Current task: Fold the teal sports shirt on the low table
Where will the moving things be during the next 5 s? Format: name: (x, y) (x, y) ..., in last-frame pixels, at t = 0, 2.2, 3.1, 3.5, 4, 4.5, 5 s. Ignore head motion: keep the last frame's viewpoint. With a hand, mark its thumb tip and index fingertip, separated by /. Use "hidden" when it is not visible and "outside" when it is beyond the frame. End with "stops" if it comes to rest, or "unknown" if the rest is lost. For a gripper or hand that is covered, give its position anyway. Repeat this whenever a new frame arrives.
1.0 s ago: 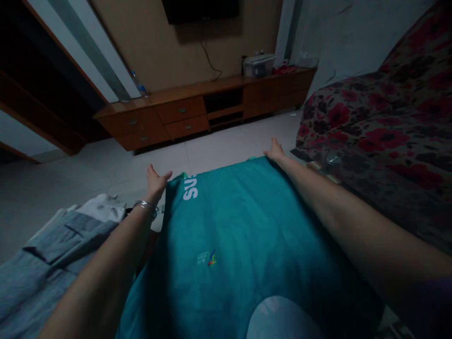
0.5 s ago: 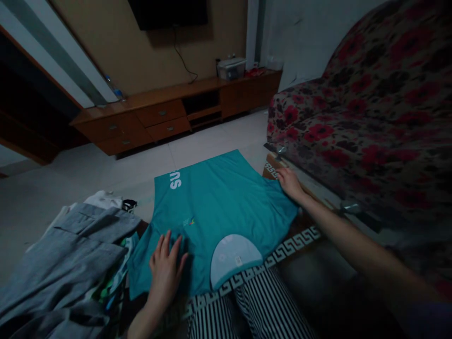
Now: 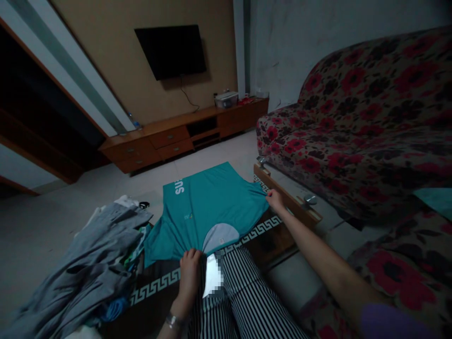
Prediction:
teal sports shirt: (207, 209) (231, 228) (233, 234) (223, 239) (226, 241) (226, 241) (222, 241)
left hand: (198, 262)/(203, 257) (139, 298)/(130, 297) (151, 295)/(150, 286) (127, 316)/(129, 307) (123, 331)/(116, 335) (124, 330)/(115, 338) (120, 330)/(117, 333)

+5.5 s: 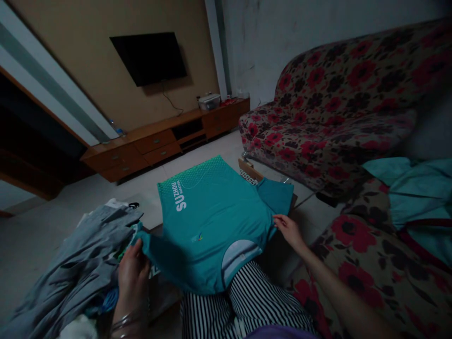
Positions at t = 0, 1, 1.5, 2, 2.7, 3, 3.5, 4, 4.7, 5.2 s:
teal sports shirt: (208, 221) (239, 199) (243, 195) (244, 199) (256, 215) (253, 202) (253, 199) (234, 212) (221, 211) (221, 211)
right hand: (275, 219)/(272, 218) (284, 183)/(287, 186) (282, 170)/(282, 165) (291, 183)/(292, 181) (301, 186)/(299, 183) (306, 180)/(303, 177) (283, 167)/(282, 167) (241, 169)/(241, 167) (169, 223)/(170, 225) (165, 220)/(170, 219)

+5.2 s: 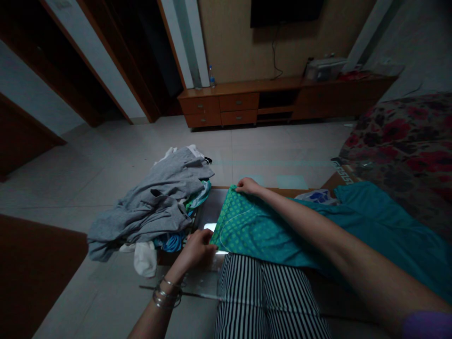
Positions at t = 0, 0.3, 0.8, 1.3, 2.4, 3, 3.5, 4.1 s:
teal sports shirt: (321, 231) (326, 227) (311, 246) (297, 245) (304, 251) (299, 247) (290, 246) (282, 229)
left hand: (215, 246)/(214, 239) (214, 247)/(210, 251) (195, 270)/(184, 279) (237, 225)/(238, 213) (245, 206)/(244, 202) (242, 203)/(236, 198) (221, 196)/(220, 189) unknown
right hand: (235, 190)/(238, 191) (234, 189)/(234, 186) (214, 199)/(215, 196) (312, 207)/(302, 197) (275, 207)/(274, 206) (275, 202)/(272, 202) (286, 205)/(283, 196) (361, 209)/(360, 200)

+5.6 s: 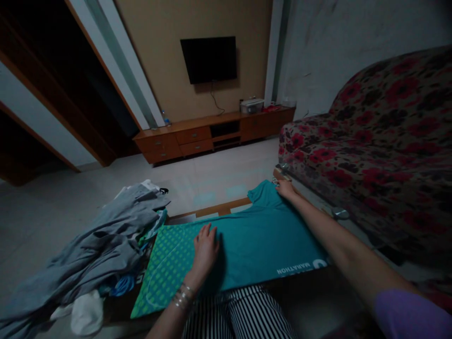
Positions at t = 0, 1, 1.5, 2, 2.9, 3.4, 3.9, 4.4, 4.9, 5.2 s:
teal sports shirt: (237, 247) (242, 253) (242, 254) (241, 254) (243, 251) (247, 248) (241, 248) (238, 251) stops
left hand: (213, 239)/(215, 228) (251, 194)/(250, 192) (249, 193)/(252, 189) (249, 193)/(251, 191) (252, 191)/(253, 189) (268, 220)/(268, 209) unknown
right hand: (275, 187)/(276, 183) (266, 185)/(265, 177) (265, 181)/(265, 180) (265, 181)/(265, 180) (263, 182)/(264, 180) (264, 176)/(262, 172) (273, 226)/(267, 228) (277, 238)/(270, 240) stops

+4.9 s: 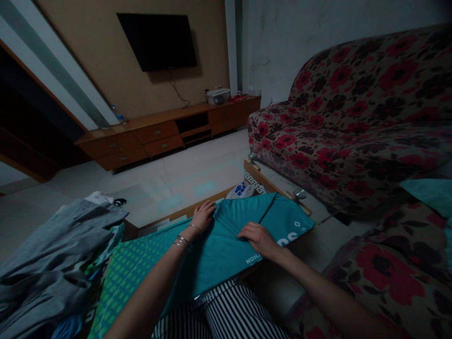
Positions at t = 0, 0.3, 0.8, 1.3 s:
left hand: (211, 217)/(219, 208) (214, 213)/(224, 207) (213, 208)/(219, 203) (238, 210)/(239, 200)
right hand: (245, 236)/(238, 239) (245, 235)/(238, 238) (243, 242)/(239, 242) (264, 204)/(261, 197)

